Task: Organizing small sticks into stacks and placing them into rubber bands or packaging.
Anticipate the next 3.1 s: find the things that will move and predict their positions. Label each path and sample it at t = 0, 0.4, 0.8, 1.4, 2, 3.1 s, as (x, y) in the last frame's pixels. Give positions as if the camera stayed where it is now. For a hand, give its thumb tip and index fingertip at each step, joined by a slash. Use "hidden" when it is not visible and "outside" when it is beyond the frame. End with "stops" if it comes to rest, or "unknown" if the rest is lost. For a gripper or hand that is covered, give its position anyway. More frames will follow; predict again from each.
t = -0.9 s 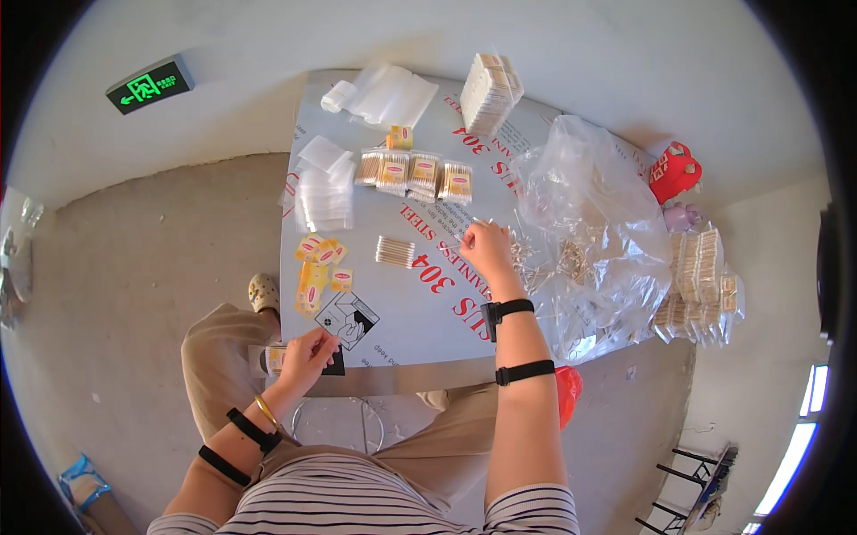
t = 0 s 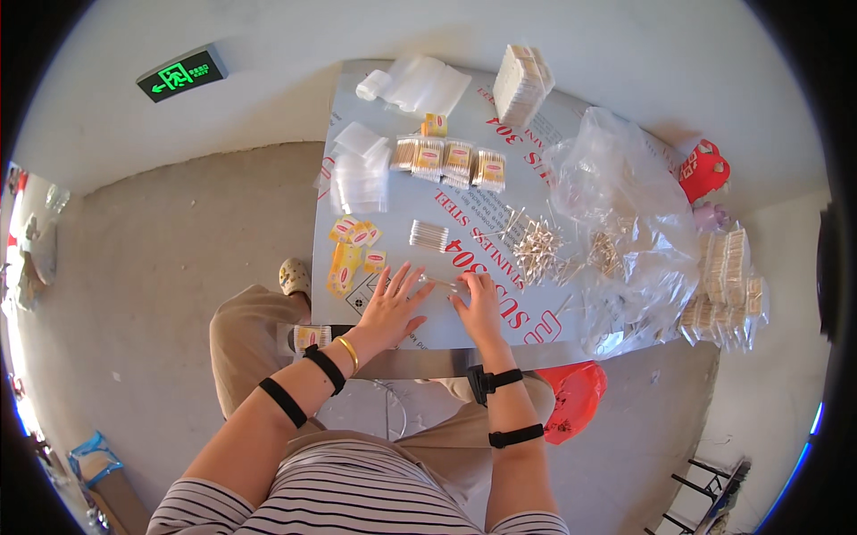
wooden cotton swab: hidden hidden (466, 299) (429, 283) (467, 299) (427, 253)
left hand: (421, 317)/(430, 283) (425, 283)/(423, 279) (412, 285)/(415, 274) (410, 312)/(413, 281) (417, 288)/(428, 253) (415, 283)/(403, 245)
right hand: (454, 297)/(460, 283) (455, 298)/(461, 292) (479, 305)/(482, 299) (441, 292)/(444, 283) (475, 303)/(480, 296) (437, 260)/(440, 254)

